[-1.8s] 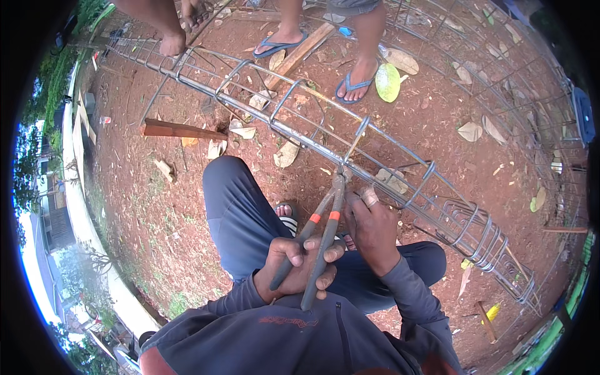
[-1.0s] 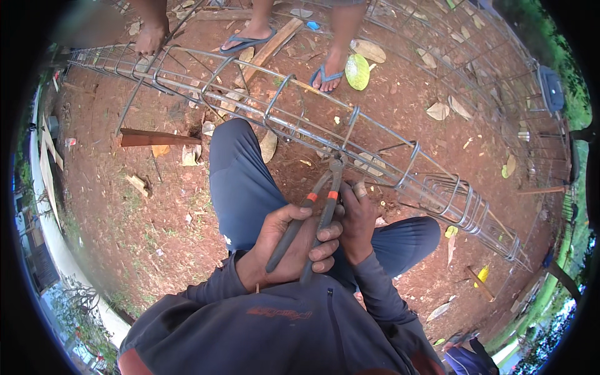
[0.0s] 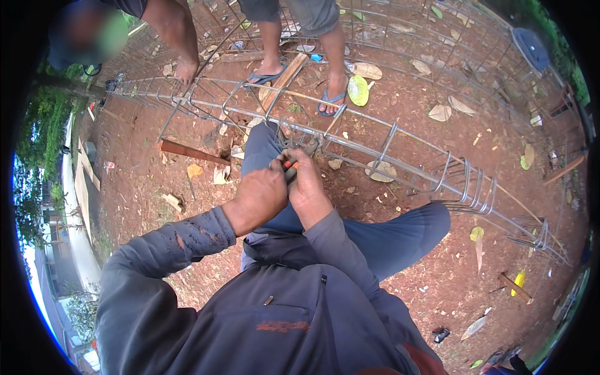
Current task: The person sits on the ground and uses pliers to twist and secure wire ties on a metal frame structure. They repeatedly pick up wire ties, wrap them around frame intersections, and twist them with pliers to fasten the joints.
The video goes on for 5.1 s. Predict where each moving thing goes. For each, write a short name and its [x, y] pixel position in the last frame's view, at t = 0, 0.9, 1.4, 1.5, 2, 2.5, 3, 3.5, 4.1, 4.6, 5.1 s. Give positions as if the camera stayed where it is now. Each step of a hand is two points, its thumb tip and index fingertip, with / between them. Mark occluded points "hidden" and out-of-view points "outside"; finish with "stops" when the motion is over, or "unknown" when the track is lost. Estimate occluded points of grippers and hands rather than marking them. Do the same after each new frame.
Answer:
pliers with dark handles and orange bands: [292, 166] [289, 164] [282, 183] [280, 187] [296, 170] [296, 168] [304, 187] [236, 186] hidden hidden hidden
small coil of thin tie wire: hidden hidden hidden hidden hidden hidden hidden [357, 195] [312, 178] [311, 185] [311, 201]
left hand: [281, 181]/[271, 171] [258, 192]/[253, 184] [284, 216]/[269, 221] [287, 206]/[280, 225] [293, 194]/[293, 205] [301, 186]/[287, 200] [306, 208]/[289, 218] [242, 202]/[245, 198] [240, 183]/[237, 177] [309, 172]/[319, 169] [322, 194]/[326, 196]
right hand: [289, 148]/[287, 150] [301, 167]/[289, 146] [292, 150]/[284, 168] [291, 152]/[285, 171] [331, 160]/[298, 160] [316, 161]/[306, 158] [326, 172]/[321, 166] [358, 179]/[358, 180] [323, 174]/[323, 174] [323, 180]/[327, 173] [340, 183]/[336, 177]

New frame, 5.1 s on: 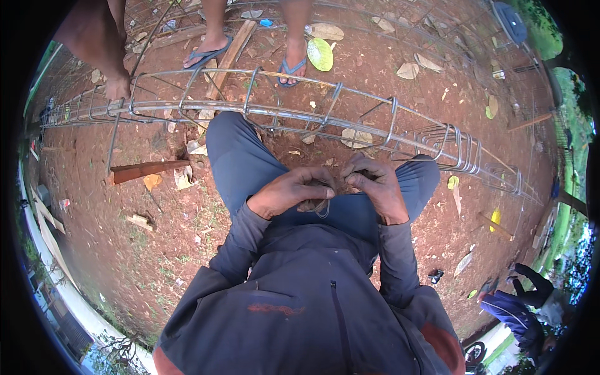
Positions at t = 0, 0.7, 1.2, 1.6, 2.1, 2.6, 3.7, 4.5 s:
small coil of thin tie wire: [320, 202] [299, 210] [302, 207] [330, 197] hidden hidden [373, 131] [361, 130]
left hand: [332, 193]/[334, 193] [296, 178]/[314, 177] [302, 194]/[313, 179] [337, 185]/[344, 173] [365, 168]/[369, 160] [374, 150]/[374, 148] [374, 123]/[377, 119] [363, 125]/[364, 122]
right hand: [349, 177]/[342, 170] [330, 155]/[358, 100] [320, 136]/[333, 79] [372, 140]/[390, 96] [382, 145]/[391, 130] [382, 143]/[396, 123] [382, 142]/[388, 136] [376, 142]/[382, 138]

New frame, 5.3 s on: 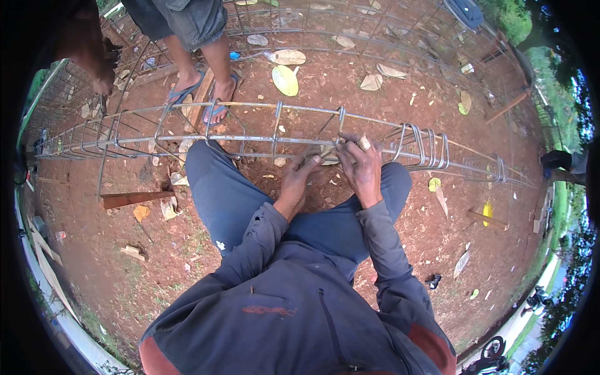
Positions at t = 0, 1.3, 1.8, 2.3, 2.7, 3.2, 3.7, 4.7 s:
small coil of thin tie wire: [322, 157] hidden [306, 195] [352, 179] [361, 180] [357, 189] [364, 190] hidden
left hand: [316, 155]/[318, 148] [314, 153]/[319, 144] [316, 167]/[324, 165] [348, 155]/[354, 153] [354, 186]/[351, 178] [200, 222]/[200, 225] [216, 229]/[218, 233] [332, 233]/[351, 205]
right hand: [338, 153]/[343, 149] [340, 153]/[343, 149] [338, 161]/[338, 155] [344, 162]/[344, 150] [345, 155]/[339, 147] [338, 151]/[336, 148] [351, 160]/[355, 151] [351, 166]/[353, 161]

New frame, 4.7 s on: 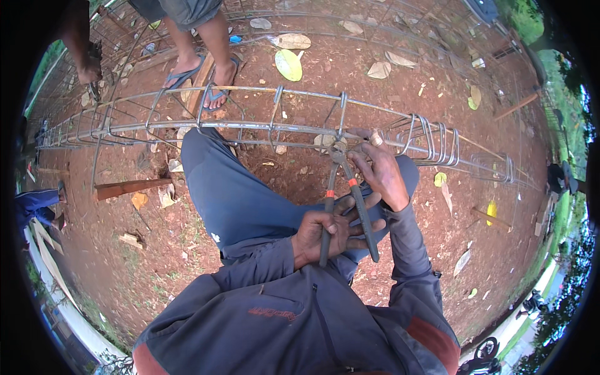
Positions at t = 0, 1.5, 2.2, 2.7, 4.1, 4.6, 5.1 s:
pliers with dark handles and orange bands: [341, 189] [346, 182] [340, 184] [337, 187] [311, 191] [320, 187] [318, 192]
left hand: [330, 229]/[352, 200] [343, 216]/[347, 203] [350, 192]/[356, 195] [341, 204]/[338, 207] [301, 222]/[290, 202] [277, 193]/[316, 218] [318, 220]/[307, 214]
right hand: [354, 157]/[355, 151] [357, 153]/[358, 149] [347, 152]/[350, 127] [322, 140]/[336, 112] [328, 152]/[336, 123] stops

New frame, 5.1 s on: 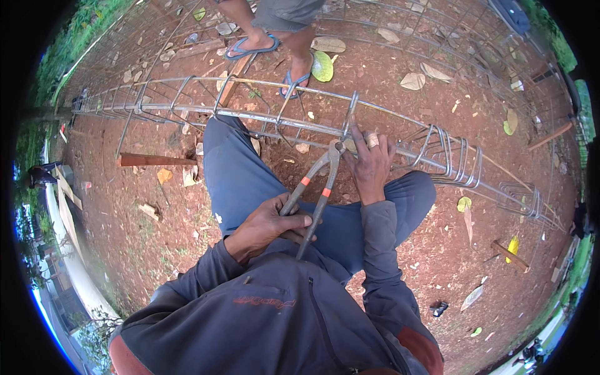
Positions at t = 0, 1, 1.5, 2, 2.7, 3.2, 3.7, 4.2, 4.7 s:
pliers with dark handles and orange bands: [315, 188] [184, 190] [243, 194] [240, 187] stops
left hand: [311, 217]/[305, 210] [181, 214]/[184, 203] [243, 204]/[238, 195] [216, 134]/[213, 132] [193, 104]/[193, 80] [202, 103]/[205, 75] [198, 102]/[202, 75] [195, 98]/[198, 72] [194, 102]/[197, 72]
right hand: [344, 152]/[352, 121] [369, 161]/[372, 80] [327, 212]/[334, 153] [267, 173]/[261, 145] [282, 201]/[274, 188] [279, 210]/[274, 200] [287, 208]/[284, 198] [286, 202]/[280, 179] [244, 135]/[273, 93]

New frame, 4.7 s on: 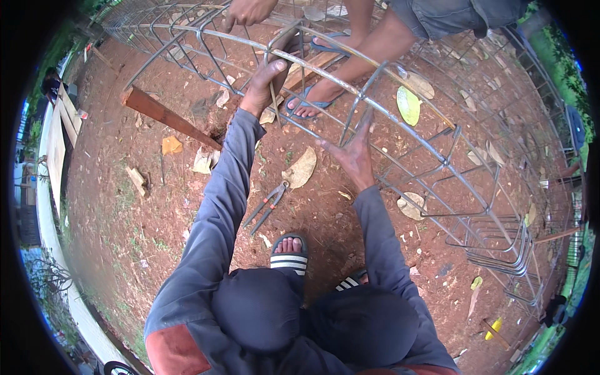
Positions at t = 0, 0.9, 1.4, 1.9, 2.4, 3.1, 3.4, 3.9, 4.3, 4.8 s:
left hand: [284, 64]/[295, 32] [266, 150]/[271, 146] [337, 266]/[345, 259] [329, 262]/[328, 247] [326, 239]/[342, 215] [270, 203]/[282, 198] [272, 194]/[281, 186] [268, 202]/[273, 198] [267, 197]/[273, 194] [288, 148]/[294, 147]
right hand: [317, 143]/[370, 109] [361, 252]/[364, 241] [350, 267]/[351, 260] [360, 247]/[360, 246] [356, 223]/[359, 230] [300, 190]/[300, 184] [295, 190]/[292, 178] [276, 135]/[316, 87] [275, 130]/[318, 87] [285, 137]/[321, 97]

